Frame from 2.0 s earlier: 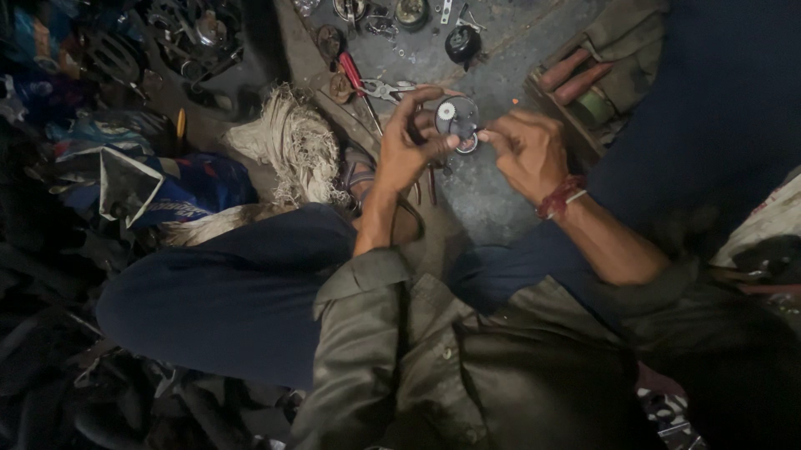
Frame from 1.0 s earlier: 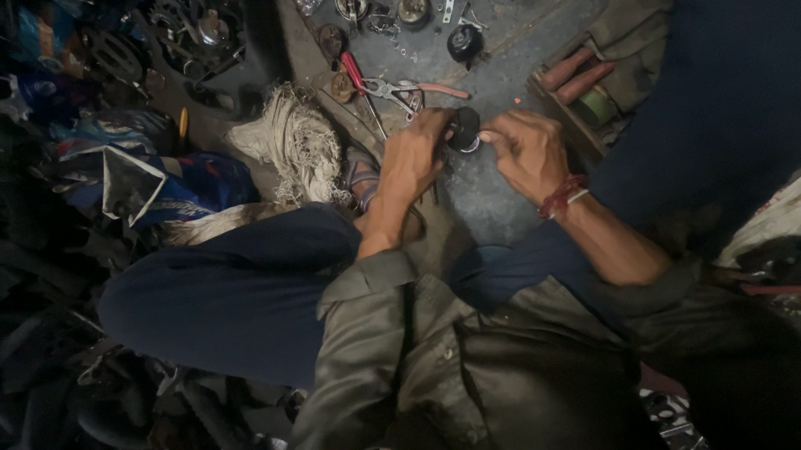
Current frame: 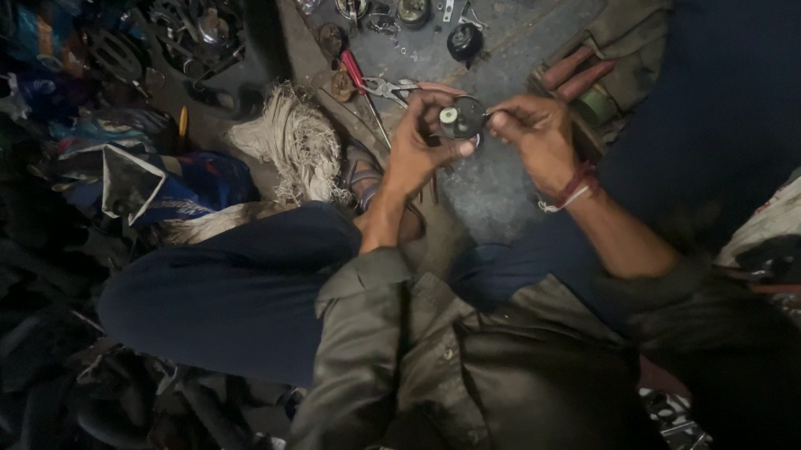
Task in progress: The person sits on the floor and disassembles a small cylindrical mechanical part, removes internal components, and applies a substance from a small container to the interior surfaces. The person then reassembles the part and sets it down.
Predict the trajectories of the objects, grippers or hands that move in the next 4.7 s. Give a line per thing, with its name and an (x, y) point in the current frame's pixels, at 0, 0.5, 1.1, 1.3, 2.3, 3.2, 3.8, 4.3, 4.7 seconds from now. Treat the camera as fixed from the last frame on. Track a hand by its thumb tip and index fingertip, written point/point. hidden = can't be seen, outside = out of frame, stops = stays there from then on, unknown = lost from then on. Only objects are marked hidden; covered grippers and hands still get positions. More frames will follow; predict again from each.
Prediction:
left hand: (473, 146)/(451, 99) (468, 147)/(448, 86) (462, 147)/(448, 89) (461, 148)/(449, 89) (458, 146)/(447, 87) (460, 141)/(444, 87) (460, 147)/(447, 90) (460, 143)/(446, 88) (469, 148)/(445, 81)
right hand: (492, 119)/(488, 114) (490, 124)/(487, 113) (484, 130)/(481, 116) (483, 136)/(480, 119) (484, 130)/(483, 122) (481, 134)/(479, 125) (484, 131)/(483, 125) (482, 134)/(481, 126) (481, 128)/(488, 104)

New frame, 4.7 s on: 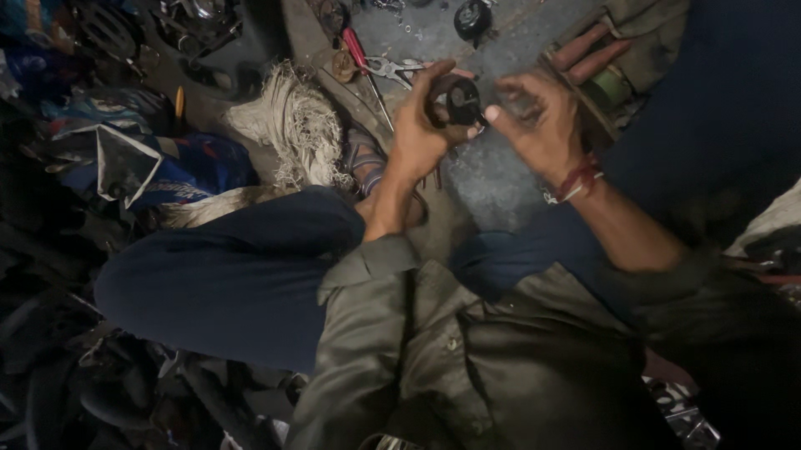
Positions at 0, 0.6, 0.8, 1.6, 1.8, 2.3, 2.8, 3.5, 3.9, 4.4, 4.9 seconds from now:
black round bell base with white gear: (456, 101) (470, 114) (469, 112) (468, 113) (467, 112) (468, 108) (468, 107) (472, 109) (476, 107) (466, 111) (405, 103)
left hand: (474, 134)/(451, 64) (481, 145)/(473, 65) (480, 144)/(471, 65) (484, 146)/(469, 64) (487, 147)/(466, 63) (488, 142)/(466, 59) (489, 142)/(468, 57) (488, 138)/(461, 54) (490, 138)/(456, 54) (482, 140)/(463, 59) (428, 110)/(400, 85)
right hand: (487, 113)/(495, 88) (481, 128)/(487, 104) (482, 128)/(488, 104) (482, 128)/(488, 100) (481, 126)/(486, 99) (481, 121)/(487, 96) (481, 119)/(489, 96) (483, 119)/(487, 96) (483, 115)/(482, 95) (504, 129)/(471, 107) (500, 115)/(499, 101)

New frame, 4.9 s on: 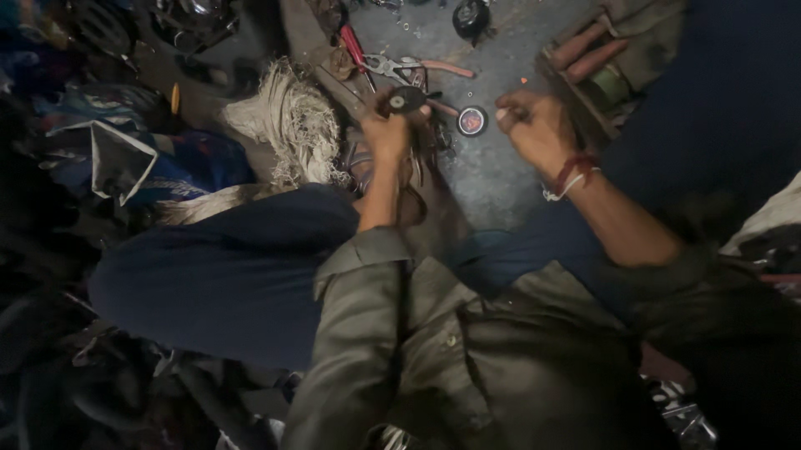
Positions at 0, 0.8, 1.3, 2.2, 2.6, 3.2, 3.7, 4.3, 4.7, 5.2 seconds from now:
black round bell base with white gear: (404, 101) (482, 124) (480, 114) (469, 115) (454, 152) stops
silver bell mechanism with pale gears: hidden hidden hidden (432, 94) (422, 108) (426, 118) (467, 122) (456, 99) (449, 96) (447, 116)
rusty bell mechanism with orange gear: (339, 63) (339, 63) (339, 63) (339, 63) (339, 63) (339, 63) (339, 63) (340, 44) (342, 44) (389, 18)
left hand: (426, 109)/(398, 84) (445, 126)/(439, 88) (443, 148)/(435, 111) (452, 113)/(433, 70) (428, 100)/(428, 94) (419, 106)/(425, 102) (464, 110)/(459, 102) (355, 62)/(320, 24) (359, 55)/(330, 30) (413, 58)/outside
right hand: (498, 113)/(497, 100) (510, 126)/(505, 114) (504, 120)/(498, 107) (501, 116)/(491, 103) (467, 131)/(480, 137) (454, 138)/(463, 117) (443, 136)/(463, 105) (442, 115)/(461, 106) (436, 108)/(457, 106) (437, 128)/(454, 116)

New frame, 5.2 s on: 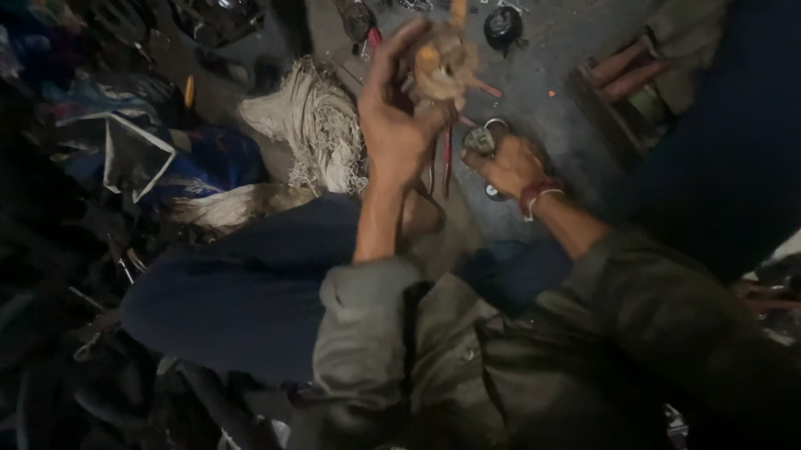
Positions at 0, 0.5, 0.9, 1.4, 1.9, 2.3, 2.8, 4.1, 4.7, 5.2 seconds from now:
rusty bell mechanism with orange gear: (443, 65) (493, 155) (482, 161) (483, 171) (483, 166) (458, 145) (454, 146) (445, 169) (443, 167) (455, 190)
left hand: (462, 103)/(416, 25) (502, 188)/(451, 119) (502, 190)/(475, 138) (512, 200)/(468, 151) (504, 195)/(476, 141) (485, 175)/(440, 106) (489, 169)/(430, 115) (479, 196)/(423, 92) (479, 189)/(423, 89) (494, 204)/(441, 146)
right hand: (468, 156)/(484, 143) (454, 172)/(448, 148) (465, 174)/(455, 142) (464, 177)/(455, 150) (458, 175)/(448, 153) (463, 189)/(458, 174) (484, 157)/(476, 148) (493, 181)/(498, 141) (500, 161)/(501, 108) (488, 209)/(480, 210)

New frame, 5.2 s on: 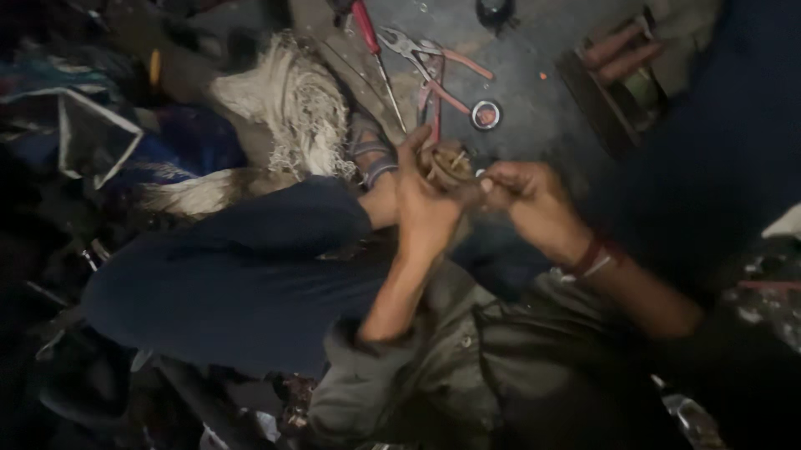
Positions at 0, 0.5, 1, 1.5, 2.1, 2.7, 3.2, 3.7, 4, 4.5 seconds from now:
rusty bell mechanism with orange gear: (449, 167) (427, 210) (403, 194) (410, 197) (420, 212) (418, 213) (424, 207) (416, 212) (415, 210) (427, 217)
left hand: (488, 183)/(432, 122) (476, 229)/(429, 173) (334, 179)/(406, 163) (344, 169)/(411, 165) (350, 170)/(411, 160) (351, 170)/(408, 164) (349, 165)/(420, 154) (342, 165)/(422, 157) (360, 158)/(424, 170) (397, 160)/(429, 180)
right hand: (481, 188)/(473, 189) (471, 239)/(466, 232) (420, 238)/(431, 221) (428, 234)/(435, 175) (434, 244)/(426, 181) (447, 239)/(423, 186) (435, 238)/(427, 172) (434, 243)/(428, 182) (428, 248)/(429, 179) (435, 248)/(426, 181)

